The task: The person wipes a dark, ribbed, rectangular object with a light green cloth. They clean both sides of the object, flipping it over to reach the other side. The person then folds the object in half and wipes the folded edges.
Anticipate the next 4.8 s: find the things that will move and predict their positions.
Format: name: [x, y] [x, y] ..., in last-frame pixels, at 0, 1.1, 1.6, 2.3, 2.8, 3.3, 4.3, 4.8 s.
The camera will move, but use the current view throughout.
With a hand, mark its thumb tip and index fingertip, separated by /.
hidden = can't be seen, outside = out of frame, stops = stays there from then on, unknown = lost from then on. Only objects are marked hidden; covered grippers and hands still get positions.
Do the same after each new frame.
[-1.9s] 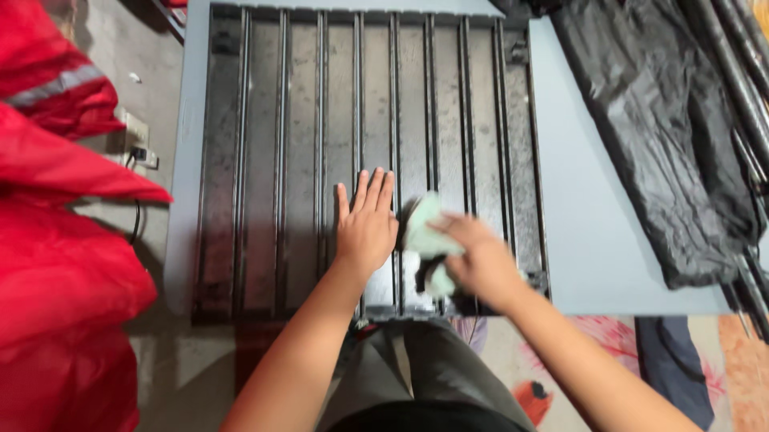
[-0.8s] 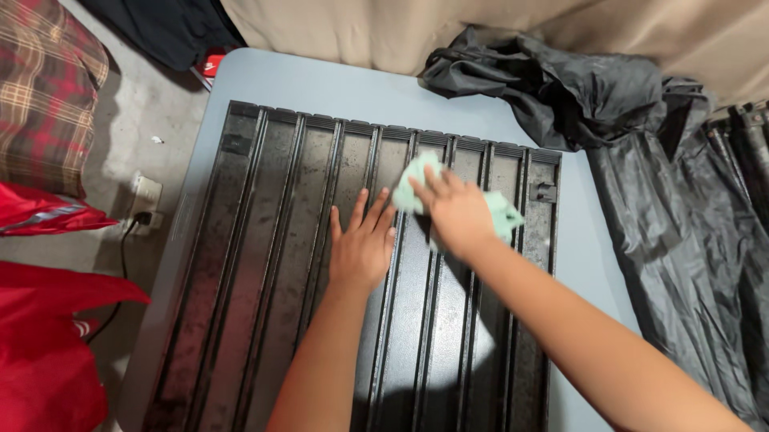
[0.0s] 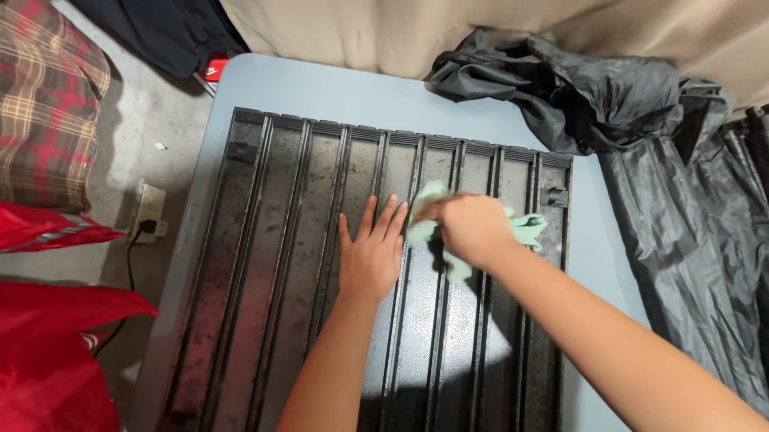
light green cloth: [459, 228] [454, 243] [445, 368] outside outside outside [524, 383] [497, 196]
left hand: [399, 240]/[403, 206] [396, 248]/[403, 212] [404, 278]/[414, 239] [435, 354]/[440, 312] [445, 384]/[450, 337] [444, 378]/[444, 329] [444, 301]/[445, 260] [417, 321]/[449, 235]
right hand: [445, 231]/[420, 203] [446, 257]/[422, 231] [461, 381]/[429, 354] outside outside outside [544, 394]/[527, 353] [504, 204]/[489, 155]

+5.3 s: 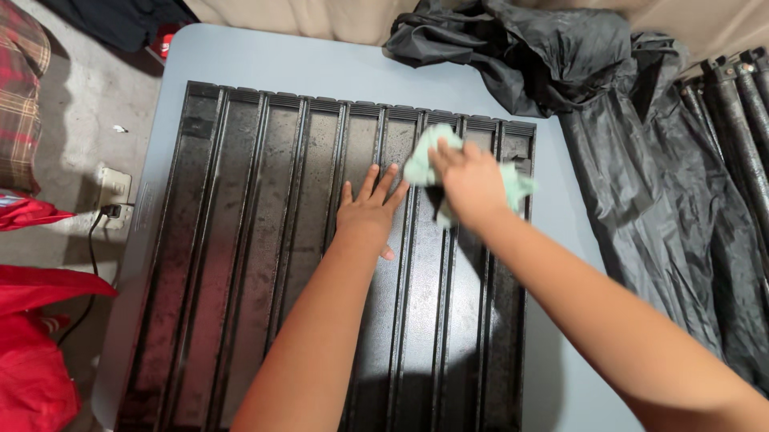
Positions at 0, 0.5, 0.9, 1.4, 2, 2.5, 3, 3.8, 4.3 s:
light green cloth: [451, 170] [447, 143] [464, 264] [483, 217] [446, 178] [447, 167] [463, 310] [453, 333] [447, 424]
left hand: [382, 263]/[407, 181] [379, 259]/[405, 174] [379, 255]/[404, 171] [375, 253]/[403, 172] [373, 251]/[400, 171] [366, 251]/[398, 171] [387, 244]/[390, 181] [376, 362]/[371, 323] [377, 375]/[371, 340]
right hand: [455, 186]/[433, 148] [449, 154]/[424, 111] [467, 248]/[434, 238] [485, 227]/[465, 205] [448, 206]/[413, 165] [461, 177]/[433, 137] [473, 297]/[442, 298] [463, 342]/[435, 317] [468, 431]/[426, 415]

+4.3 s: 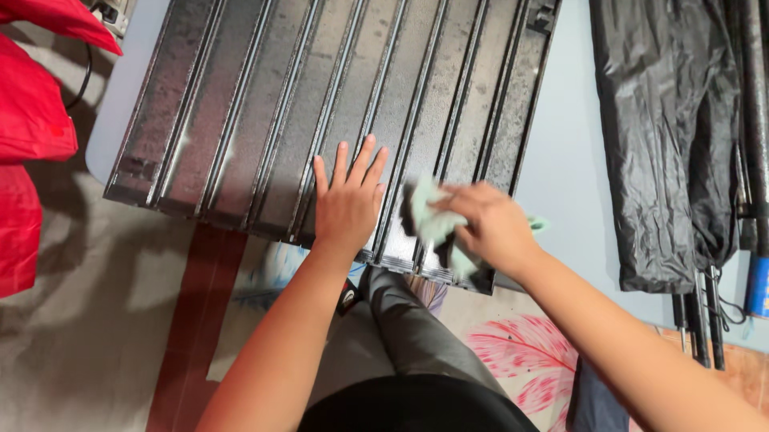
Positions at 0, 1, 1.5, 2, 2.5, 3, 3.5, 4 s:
light green cloth: [445, 224] [493, 178] [486, 143] [480, 135] [480, 82] [491, 26] [535, 5] [551, 26]
left hand: [382, 186]/[383, 147] [403, 196]/[402, 159] [408, 194]/[399, 156] [429, 162]/[420, 124] [435, 153]/[425, 114] [434, 153]/[435, 116] stops
right hand: [461, 234]/[427, 212] [485, 198]/[462, 178] [486, 157]/[459, 142] [484, 161]/[455, 142] [488, 96]/[470, 77] [489, 48]/[460, 23] [531, 16]/[504, 1] [528, 46]/outside

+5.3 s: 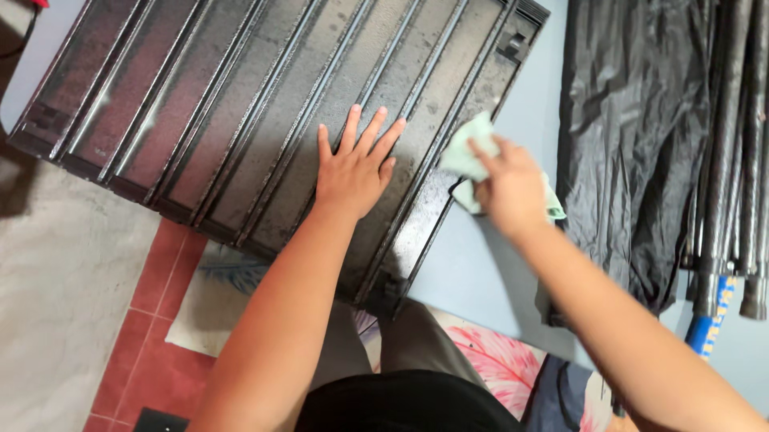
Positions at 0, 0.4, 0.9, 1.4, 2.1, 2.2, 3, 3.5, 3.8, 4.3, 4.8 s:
black slatted folding tabletop: [288, 102] [288, 102] [288, 102] [300, 94] [330, 83] [330, 75] [336, 56] [337, 48] [328, 48] [316, 40] [313, 42]
light green cloth: [483, 166] [436, 254] [448, 236] [412, 296] [485, 205] [533, 179] [582, 195] stops
left hand: [392, 160]/[400, 120] [393, 161]/[402, 118] [373, 315]/[407, 234] [393, 285]/[424, 226] [408, 281]/[422, 216] [410, 276]/[420, 205] [442, 240]/[438, 185] [396, 161]/[398, 142] [301, 125]/[296, 92] [304, 166]/[310, 119] [352, 185]/[354, 132]
right hand: [483, 185]/[470, 145] [456, 258]/[426, 235] [444, 253]/[438, 222] [426, 330]/[426, 301] [494, 236]/[500, 202] [536, 202]/[547, 171] [480, 175]/[458, 178] [461, 176]/[484, 157] [461, 161]/[481, 138] [416, 163]/[444, 136] [409, 172]/[472, 150]

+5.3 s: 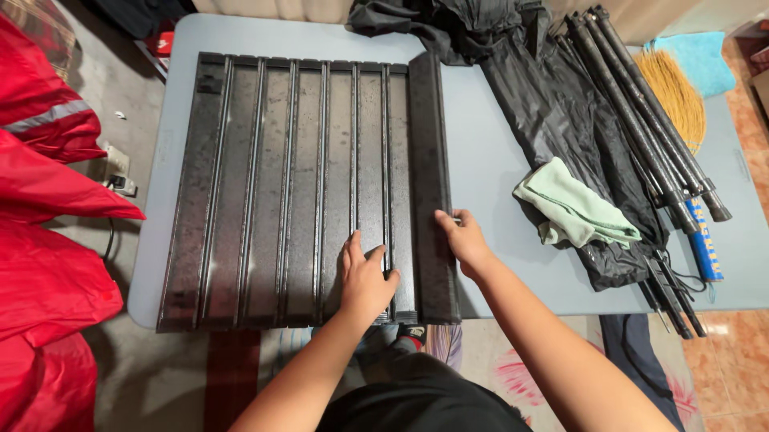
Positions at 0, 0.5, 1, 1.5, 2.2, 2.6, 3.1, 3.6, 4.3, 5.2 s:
black slatted folding tabletop: [312, 186] [308, 185] [299, 182] [296, 181] [293, 178] [295, 181] [288, 182] [282, 181] [300, 186] [298, 186]
left hand: [396, 272]/[382, 246] [389, 248]/[377, 233] [390, 238]/[381, 228] [393, 256]/[385, 233] [358, 244]/[344, 224] [354, 240]/[349, 229] [351, 230]/[353, 231] [342, 217]/[353, 229] [343, 194]/[363, 216] [321, 232]/[306, 220]
right hand: [443, 211]/[443, 215] [439, 205]/[414, 215] [417, 207]/[402, 209] [399, 232]/[411, 219] [388, 228]/[407, 208] [381, 237]/[419, 205] [364, 228]/[402, 197] [353, 231]/[387, 192] [390, 222]/[384, 205] [359, 233]/[400, 192]

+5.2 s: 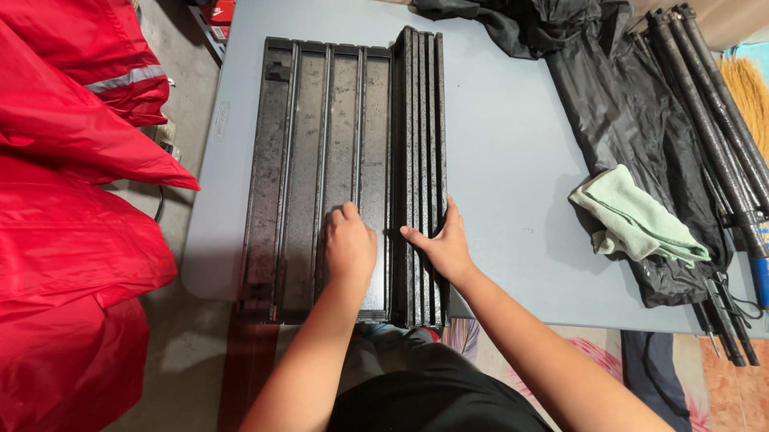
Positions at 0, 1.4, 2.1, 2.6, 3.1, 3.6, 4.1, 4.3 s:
black slatted folding tabletop: [348, 178] [376, 178] [377, 185] [376, 183] [390, 184] [391, 186] [405, 183] [414, 188]
left hand: [366, 226]/[352, 212] [389, 205]/[389, 208] [365, 219]/[351, 211] [345, 236]/[330, 225] [362, 230]/[351, 207] [377, 226]/[371, 212] [378, 221]/[359, 209] [404, 228]/[371, 213]
right hand: [405, 232]/[449, 194] [408, 230]/[441, 194] [402, 244]/[409, 201] [392, 258]/[378, 228] [399, 256]/[403, 211] [403, 257]/[406, 210] [451, 232]/[452, 208] [453, 235]/[451, 210]

